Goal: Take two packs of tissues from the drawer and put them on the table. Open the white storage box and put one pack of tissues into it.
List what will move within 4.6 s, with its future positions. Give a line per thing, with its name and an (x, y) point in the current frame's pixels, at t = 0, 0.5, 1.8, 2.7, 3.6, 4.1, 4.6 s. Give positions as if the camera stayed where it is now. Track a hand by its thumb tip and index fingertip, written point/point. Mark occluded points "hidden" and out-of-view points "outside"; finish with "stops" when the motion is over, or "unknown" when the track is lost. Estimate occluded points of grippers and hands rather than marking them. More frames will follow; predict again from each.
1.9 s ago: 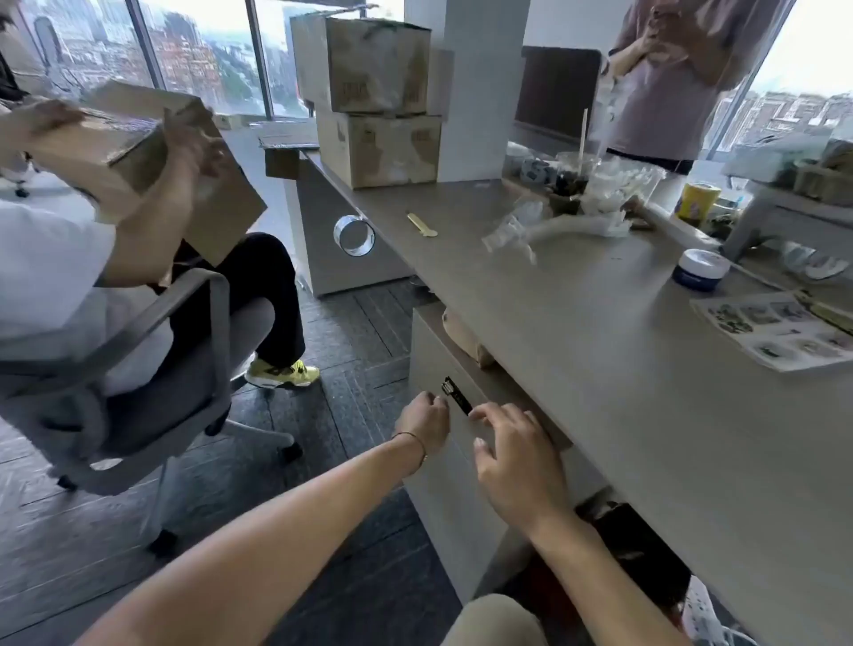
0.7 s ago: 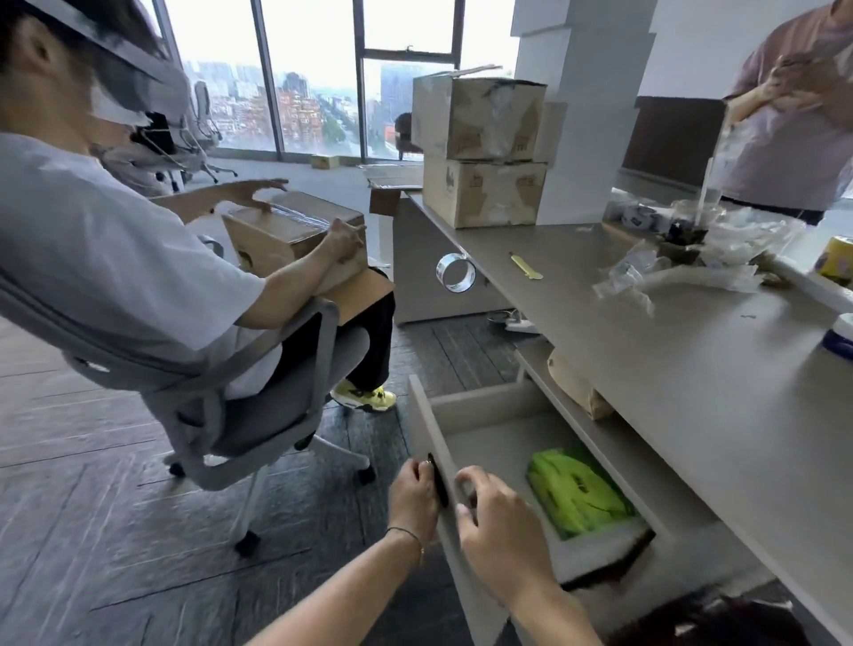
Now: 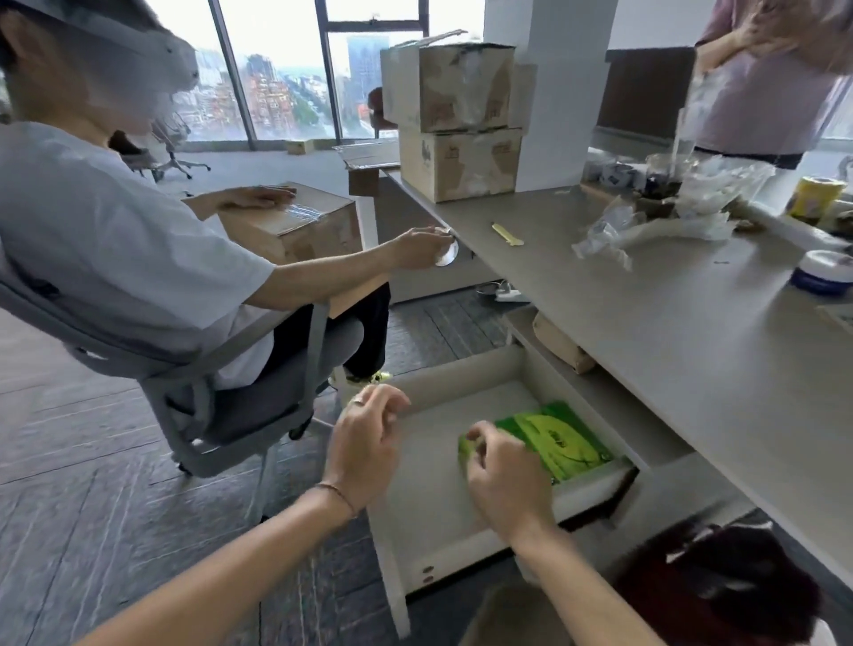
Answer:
green tissue pack: (486, 450) (494, 460) (450, 476) (756, 317) (725, 343) stops
green tissue pack: (560, 442) (559, 422) (541, 389) outside outside stops
left hand: (385, 419)/(403, 404) (446, 484)/(504, 455) (424, 496)/(471, 439) (809, 359)/(763, 248) outside outside outside
right hand: (477, 453)/(465, 436) (550, 450)/(547, 437) (542, 424)/(547, 336) outside outside outside outside

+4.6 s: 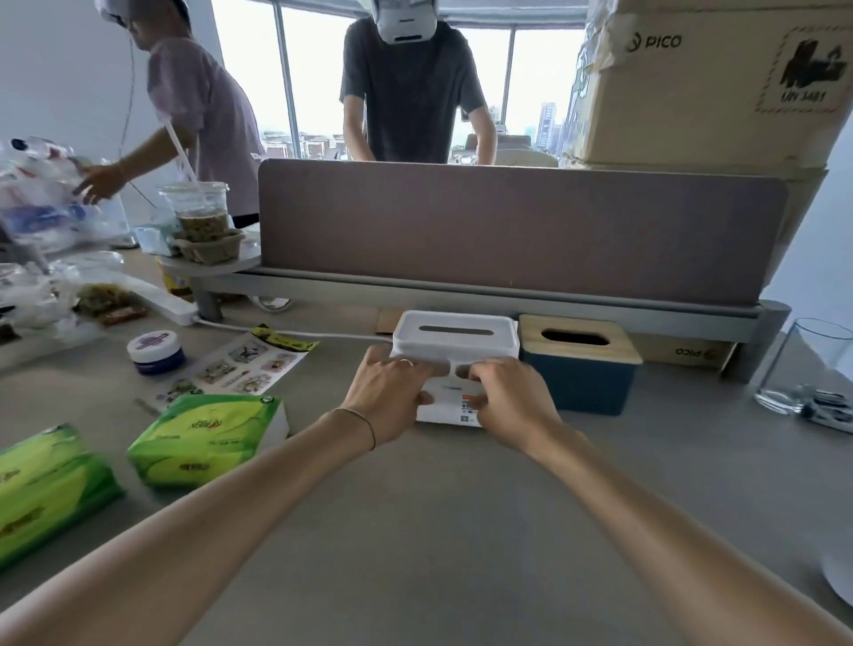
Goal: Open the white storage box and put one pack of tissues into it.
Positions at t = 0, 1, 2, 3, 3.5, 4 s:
white storage box: (450, 386) (448, 510) (458, 499) stops
white slotted lid: (454, 341) (449, 431) (466, 413) (682, 496) (692, 553) (671, 533)
left hand: (430, 382)/(444, 355) (346, 423)/(357, 421) (388, 406)/(403, 407) (684, 544)/(666, 457) (670, 583)/(660, 537) (685, 514)/(673, 455)
right hand: (490, 402)/(466, 383) (447, 461)/(445, 428) (427, 458)/(413, 407) (676, 535)/(662, 467) (698, 596)/(670, 530) (695, 495)/(682, 471)

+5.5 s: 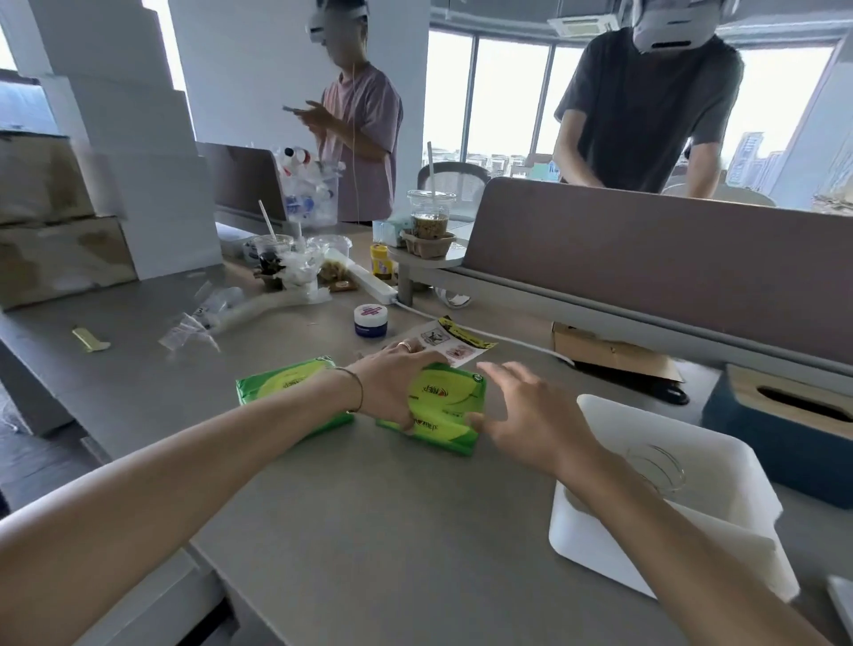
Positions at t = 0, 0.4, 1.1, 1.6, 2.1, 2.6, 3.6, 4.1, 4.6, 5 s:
green tissue pack: (437, 406) (527, 384) (690, 453) (689, 465) (696, 465) stops
white slotted lid: (842, 599) (842, 599) (842, 599) (842, 599) (842, 599) outside (689, 446) (642, 455) (648, 460) (648, 464)
left hand: (413, 430)/(445, 358) (491, 418)/(524, 330) (644, 478)/(674, 389) (650, 491)/(686, 408) outside outside (689, 459)/(710, 414) (624, 461)/(643, 419) (627, 463)/(646, 422) (637, 442)/(645, 426)
right hand: (464, 413)/(479, 359) (533, 429)/(542, 332) (702, 494)/(691, 397) (695, 488)/(698, 399) outside outside (769, 491)/(766, 443) (691, 482)/(693, 439) (699, 491)/(696, 446) (693, 468)/(698, 463)

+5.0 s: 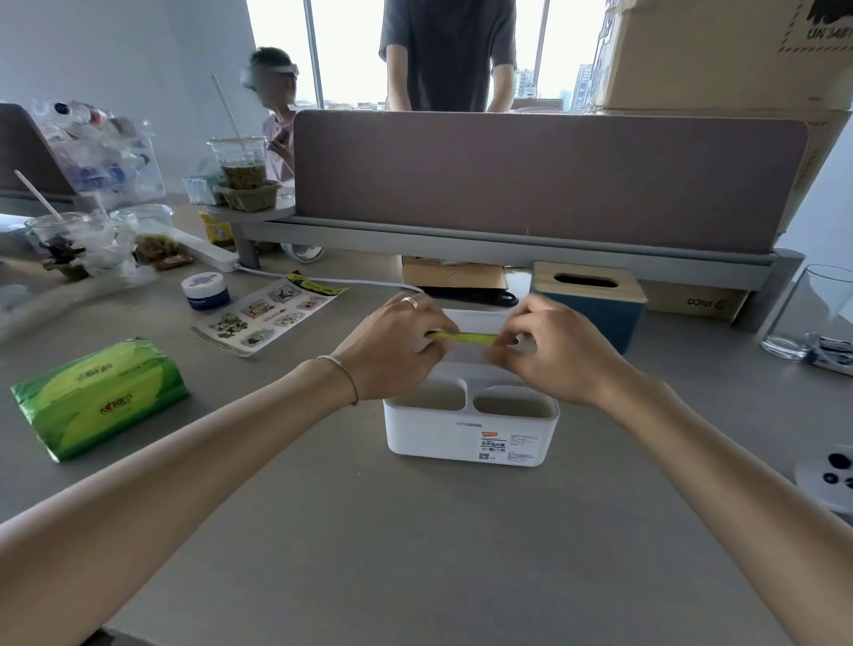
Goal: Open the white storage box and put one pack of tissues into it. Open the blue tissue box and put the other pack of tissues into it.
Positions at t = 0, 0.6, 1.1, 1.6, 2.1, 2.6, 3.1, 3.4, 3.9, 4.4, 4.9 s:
green tissue pack: (467, 338) (467, 338) (471, 338) (454, 273) (449, 262) stops
white storage box: (471, 420) (471, 420) (469, 416) (449, 338) (444, 315) (439, 307) stops
white slotted lid: (471, 358) (467, 359) (470, 357) (453, 294) (447, 278) stops
blue tissue box: (593, 317) (593, 317) (593, 317) (593, 317) (593, 317) (593, 317) (576, 317) (585, 326) (572, 410) stops
wooden slotted lid: (586, 281) (586, 281) (586, 281) (586, 281) (586, 281) (586, 281) (581, 280) (585, 285) (574, 355) (579, 356) (583, 350)
left hand: (443, 339)/(454, 324) (447, 338)/(457, 304) (424, 347)/(415, 313) (427, 285)/(426, 269) (426, 273)/(425, 258) (493, 277)/(503, 249) (568, 316)/(563, 287) (575, 325)/(570, 289) (564, 410)/(562, 359) (533, 418)/(517, 331) (543, 414)/(521, 331)
right hand: (483, 348)/(494, 344) (473, 341)/(483, 309) (501, 349)/(525, 315) (476, 289)/(486, 269) (464, 274)/(476, 257) (523, 277)/(518, 247) (589, 312)/(584, 279) (595, 321)/(590, 285) (584, 402)/(574, 355) (542, 337)/(580, 378) (548, 330)/(574, 377)

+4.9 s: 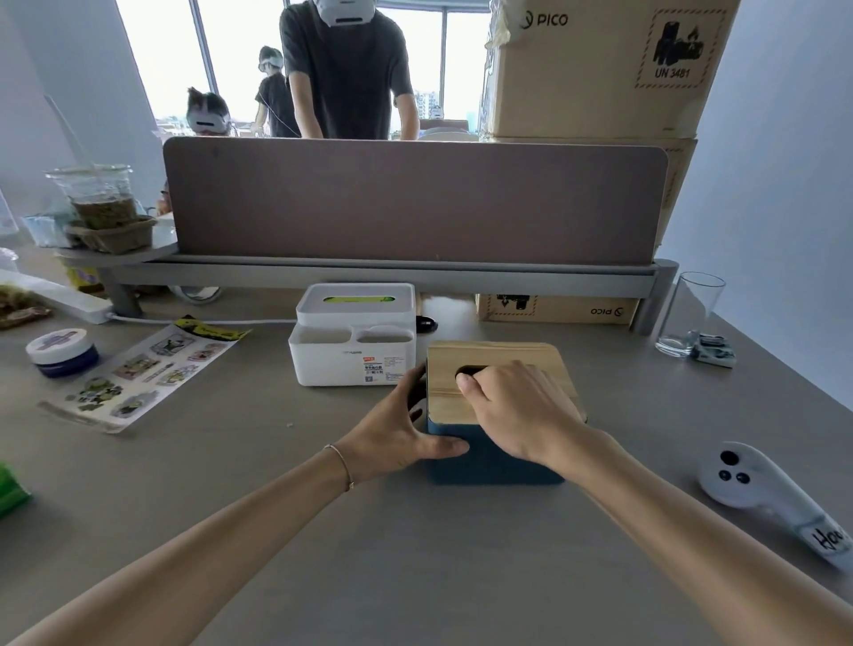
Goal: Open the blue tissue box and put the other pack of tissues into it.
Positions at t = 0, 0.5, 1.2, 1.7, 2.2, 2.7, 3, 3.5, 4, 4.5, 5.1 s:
green tissue pack: (11, 490) (11, 490) (11, 490) (11, 490) outside (132, 414) (306, 355) (507, 360) (512, 379) (500, 422) (490, 422)
wooden slotted lid: (498, 381) (390, 366) (320, 434) (332, 444) (332, 444) (332, 444) (332, 444) (332, 444) (332, 444) (332, 444) (326, 436)
left hand: (465, 455)/(438, 365) (369, 427)/(355, 306) (290, 489)/(293, 402) (99, 474)/(103, 398) outside (84, 478)/(67, 363) (272, 410)/(269, 300) (489, 405)/(494, 300) (501, 425)/(503, 326) (499, 455)/(501, 403) (322, 472)/(320, 394)
right hand: (460, 367)/(491, 413) (364, 359)/(402, 391) (308, 425)/(297, 402) (145, 410)/(116, 404) outside (118, 454)/(65, 349) (308, 401)/(267, 296) (523, 403)/(499, 298) (535, 420)/(505, 330) (507, 423)/(497, 403) (361, 392)/(355, 387)

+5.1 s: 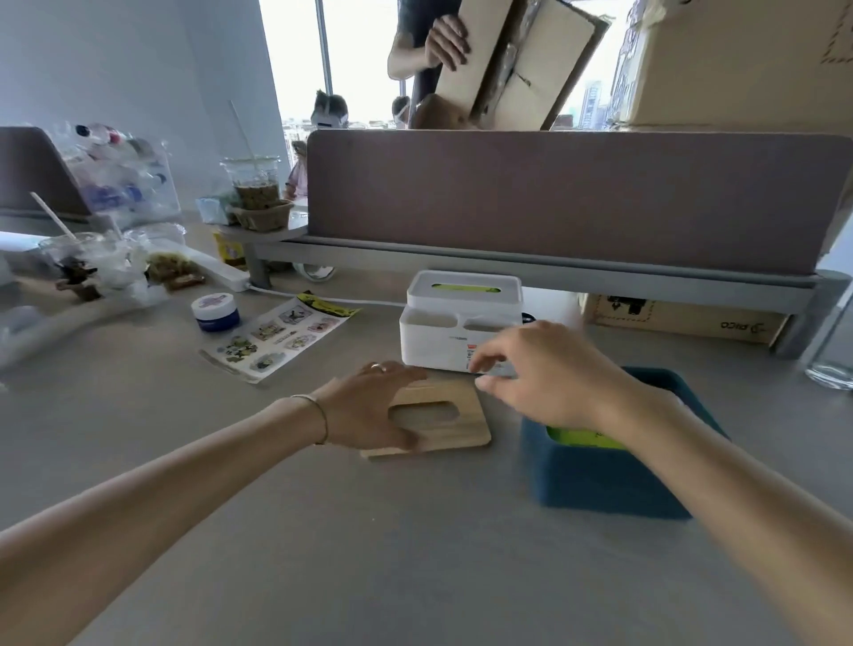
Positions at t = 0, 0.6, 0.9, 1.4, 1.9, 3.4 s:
wooden slotted lid: (426, 414) (410, 415) (412, 387) (584, 390) (614, 402) (612, 399)
left hand: (428, 445)/(426, 373) (380, 458)/(396, 364) (371, 433)/(372, 351) (559, 439)/(546, 349) (601, 451)/(605, 342) (619, 468)/(627, 378)
right hand: (477, 373)/(469, 369) (436, 431)/(419, 366) (454, 448)/(424, 348) (666, 476)/(600, 344) (706, 479)/(643, 349) (651, 467)/(615, 345)

